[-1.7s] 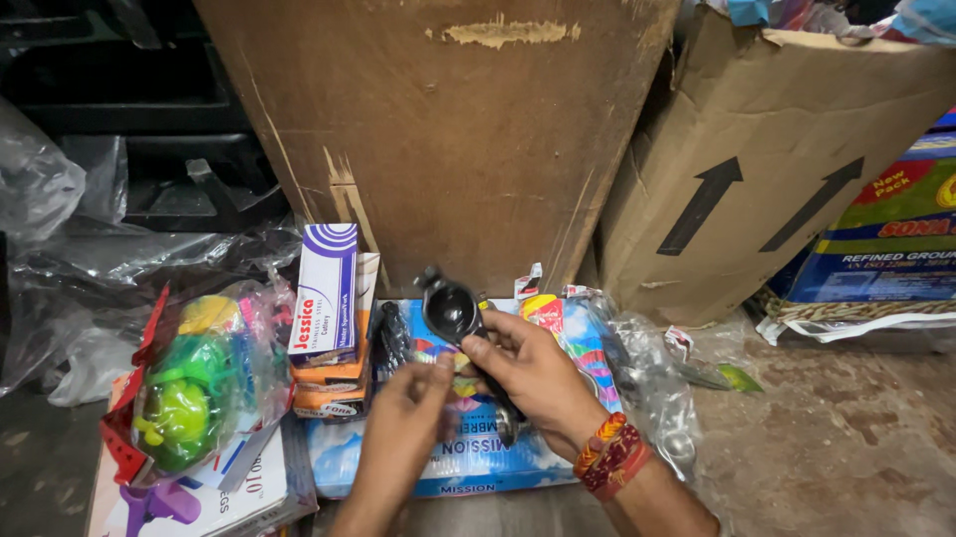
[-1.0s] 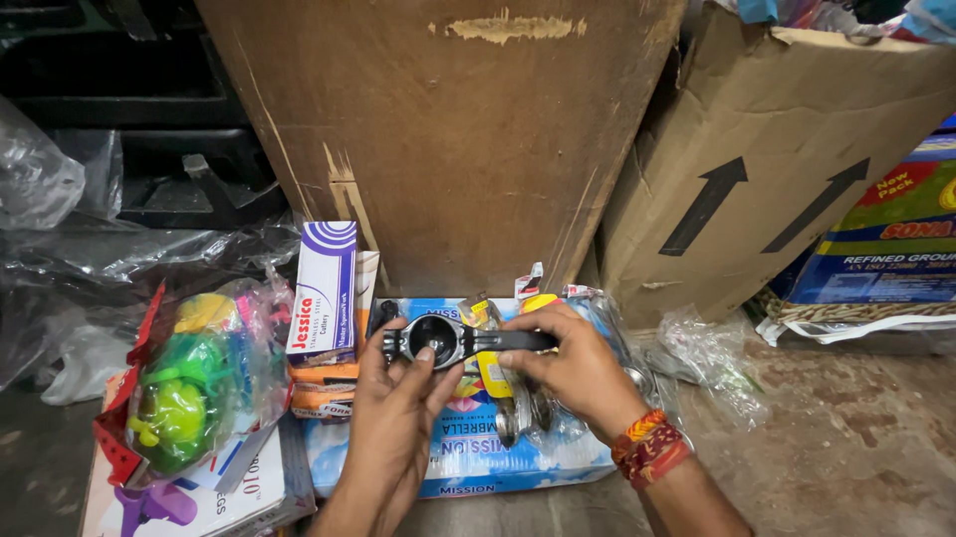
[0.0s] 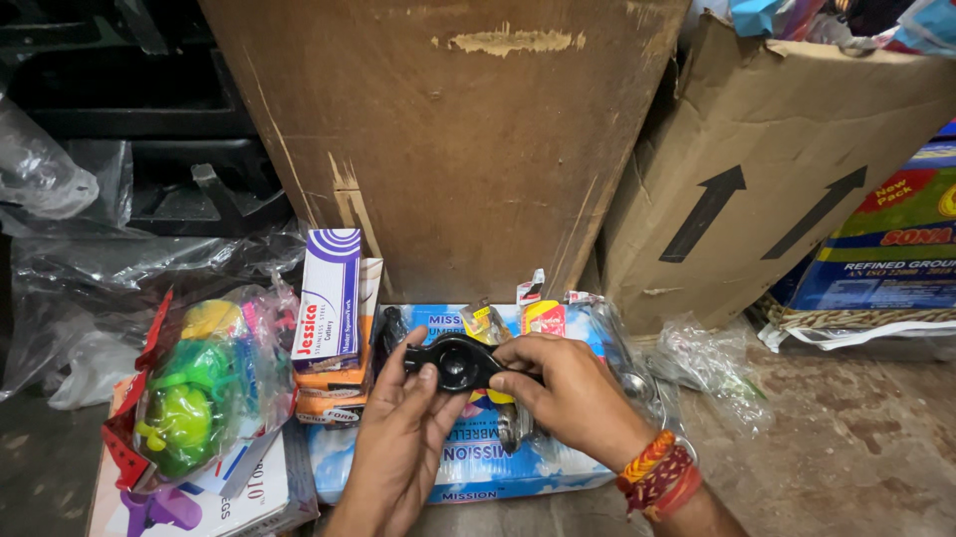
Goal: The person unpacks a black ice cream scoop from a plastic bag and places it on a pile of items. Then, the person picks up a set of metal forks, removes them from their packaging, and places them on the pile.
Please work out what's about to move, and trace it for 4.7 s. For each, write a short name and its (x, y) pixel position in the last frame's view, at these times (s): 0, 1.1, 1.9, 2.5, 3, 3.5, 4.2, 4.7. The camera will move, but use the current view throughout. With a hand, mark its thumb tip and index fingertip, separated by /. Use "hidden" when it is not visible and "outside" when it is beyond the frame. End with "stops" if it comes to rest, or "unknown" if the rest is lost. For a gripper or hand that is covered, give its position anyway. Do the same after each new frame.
black scoop-shaped squeezer: (487, 367) (455, 353) (444, 332) (444, 325) (438, 350) (439, 348) (443, 359) (443, 348)
left hand: (428, 368)/(427, 330) (448, 366)/(470, 356) (440, 378)/(445, 372) (450, 383)/(454, 382) (442, 378)/(459, 367) (442, 374)/(464, 357) (450, 375)/(458, 376) (442, 376)/(447, 367)
right hand: (499, 385)/(500, 364) (470, 377)/(463, 362) (524, 357)/(510, 338) (546, 313)/(541, 301) (456, 432)/(465, 380) (457, 420)/(449, 399) (484, 395)/(487, 370) (509, 358)/(498, 330)

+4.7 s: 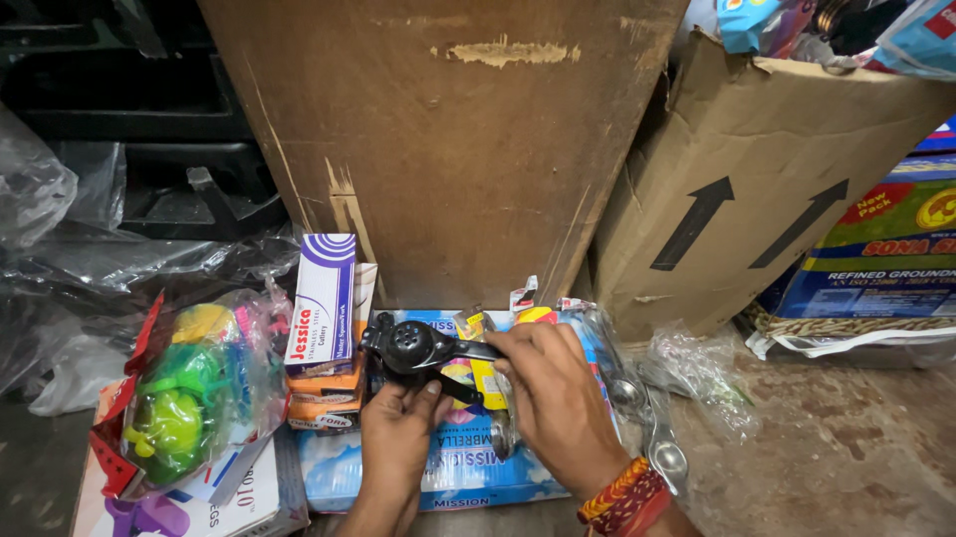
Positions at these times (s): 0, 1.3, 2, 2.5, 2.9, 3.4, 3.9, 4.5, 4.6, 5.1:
black scoop-shaped squeezer: (436, 355) (441, 358) (507, 326) (458, 367) (461, 360) (488, 361) (431, 372) (412, 367) (411, 366) (413, 357)
left hand: (436, 382)/(440, 373) (457, 381)/(460, 376) (422, 371)/(423, 350) (436, 395)/(442, 381) (436, 412)/(425, 398) (436, 440)/(411, 398) (423, 419)/(406, 394) (420, 425)/(404, 393) (424, 432)/(411, 390) (441, 431)/(417, 381)
right hand: (502, 364)/(492, 336) (474, 393)/(476, 346) (503, 364)/(503, 337) (462, 398)/(467, 389) (469, 390)/(460, 376) (500, 362)/(478, 372) (453, 382)/(441, 372) (420, 391)/(421, 371) (419, 387)/(420, 364) (426, 383)/(421, 372)

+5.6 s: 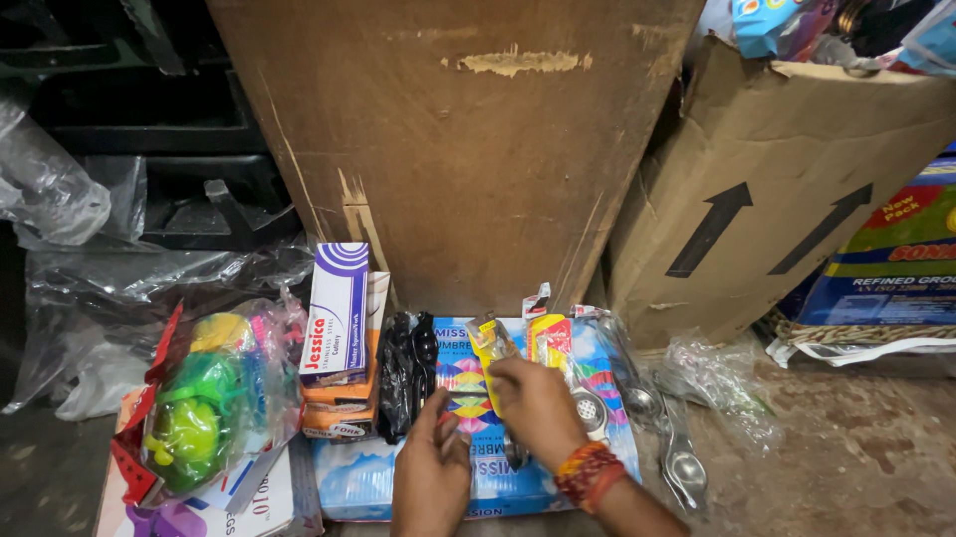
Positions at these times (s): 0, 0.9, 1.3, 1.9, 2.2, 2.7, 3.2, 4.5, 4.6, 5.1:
set of metal forks: hidden (522, 357) (534, 358) (509, 358) (489, 348) (513, 317) (520, 307) (485, 405) (484, 397) (469, 362)
metal spoon: hidden hidden hidden (529, 390) (507, 408) (502, 420) (501, 416) hidden hidden hidden
left hand: (455, 440)/(441, 388) (496, 447)/(497, 411) (502, 453)/(499, 410) (519, 447)/(499, 406) (499, 428)/(503, 410) (487, 452)/(493, 460) (488, 446)/(495, 432) (496, 416)/(494, 400) (492, 407)/(492, 393) (469, 364)/(472, 361)
right hand: (495, 380)/(492, 367) (543, 374)/(541, 377) (553, 374)/(548, 379) (544, 385)/(539, 378) (519, 387)/(506, 379) (535, 365)/(519, 352) (539, 350)/(525, 340) (513, 361)/(505, 334) (509, 364)/(503, 329) (485, 397)/(481, 369)

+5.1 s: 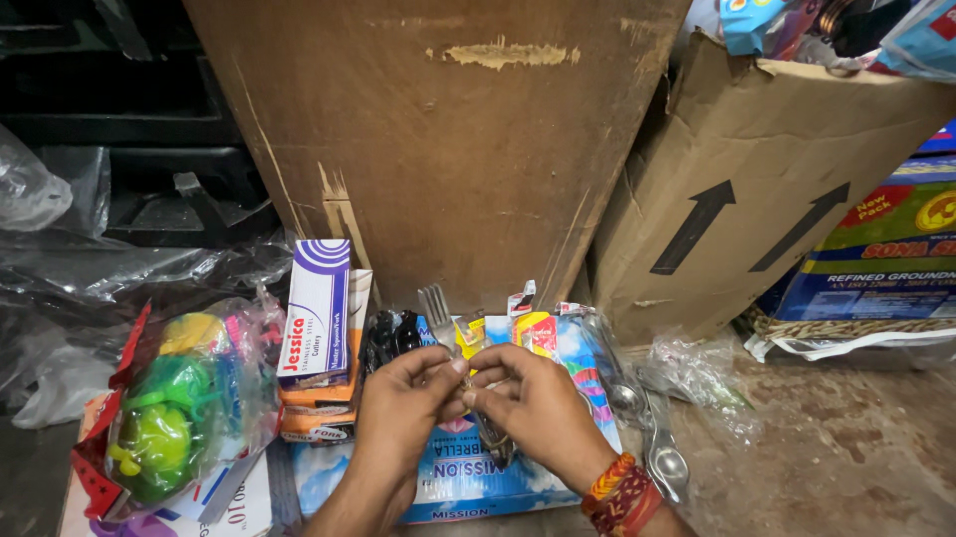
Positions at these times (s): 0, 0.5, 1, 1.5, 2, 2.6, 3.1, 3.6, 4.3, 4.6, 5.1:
set of metal forks: (457, 361) (455, 379) (459, 390) (462, 387) (466, 388) (462, 388) (471, 401) (476, 401) (456, 400) (457, 402) (419, 380)
left hand: (457, 364)/(460, 360) (440, 373)/(459, 373) (441, 382)/(463, 378) (450, 383)/(467, 380) (455, 387)/(473, 384) (452, 385)/(467, 380) (466, 390)/(477, 389) (464, 388)/(484, 387) (441, 386)/(467, 387) (444, 381)/(472, 386) (403, 362)/(431, 368)
right hand: (473, 397)/(469, 368) (479, 391)/(466, 385) (488, 403)/(479, 401) (496, 392)/(488, 396) (475, 398)/(466, 418) (472, 406)/(463, 422) (479, 429)/(480, 451) (482, 439)/(483, 458) (465, 388)/(449, 432) (465, 398)/(454, 441) (450, 420)/(414, 442)

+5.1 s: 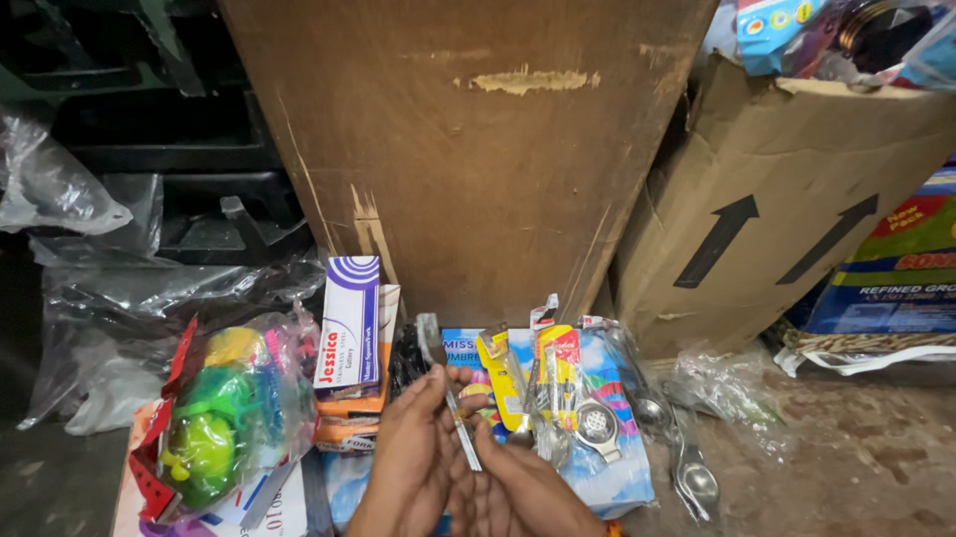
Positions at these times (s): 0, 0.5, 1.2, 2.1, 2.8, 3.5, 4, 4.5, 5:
set of metal forks: (450, 394) (486, 420) (466, 410) (473, 428) (468, 393) stops
left hand: (434, 377)/(461, 383) (471, 395)/(499, 404) (449, 389)/(474, 399) (452, 387)/(478, 392) (450, 372)/(476, 379) (472, 389)/(493, 393) stops
right hand: (481, 434)/(445, 455) (494, 406)/(473, 443) (509, 421)/(474, 436) (494, 455)/(487, 494) (508, 426)/(476, 443) (505, 431)/(489, 459) (507, 446)/(484, 456) (507, 446)/(486, 440) (505, 441)/(487, 421)

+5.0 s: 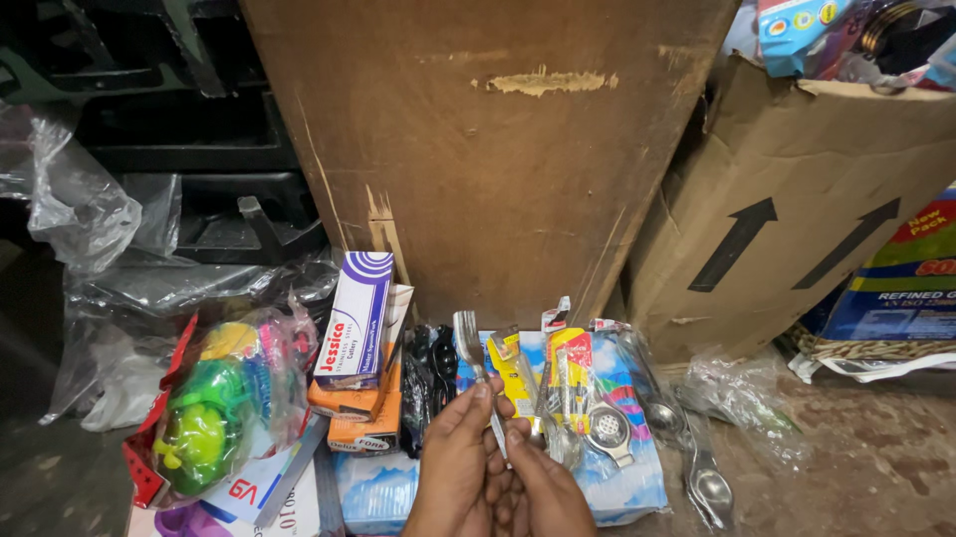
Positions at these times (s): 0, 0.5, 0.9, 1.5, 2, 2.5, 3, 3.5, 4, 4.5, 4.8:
set of metal forks: (485, 391) (479, 397) (478, 394) (459, 374) (484, 389) (489, 389) (500, 397) (500, 416) stops
left hand: (479, 389)/(500, 386) (472, 390)/(498, 389) (471, 390)/(495, 389) (459, 380)/(481, 375) (483, 390)/(501, 386) (489, 394)/(504, 387) (502, 401)/(517, 409) (473, 390)/(488, 379) stops
right hand: (516, 441)/(498, 421) (515, 451)/(494, 466) (519, 449)/(495, 450) (520, 458)/(507, 473) (504, 471)/(492, 482) (514, 421)/(511, 405) (515, 435)/(500, 435) (520, 450)/(505, 454) (519, 436)/(505, 438) stops

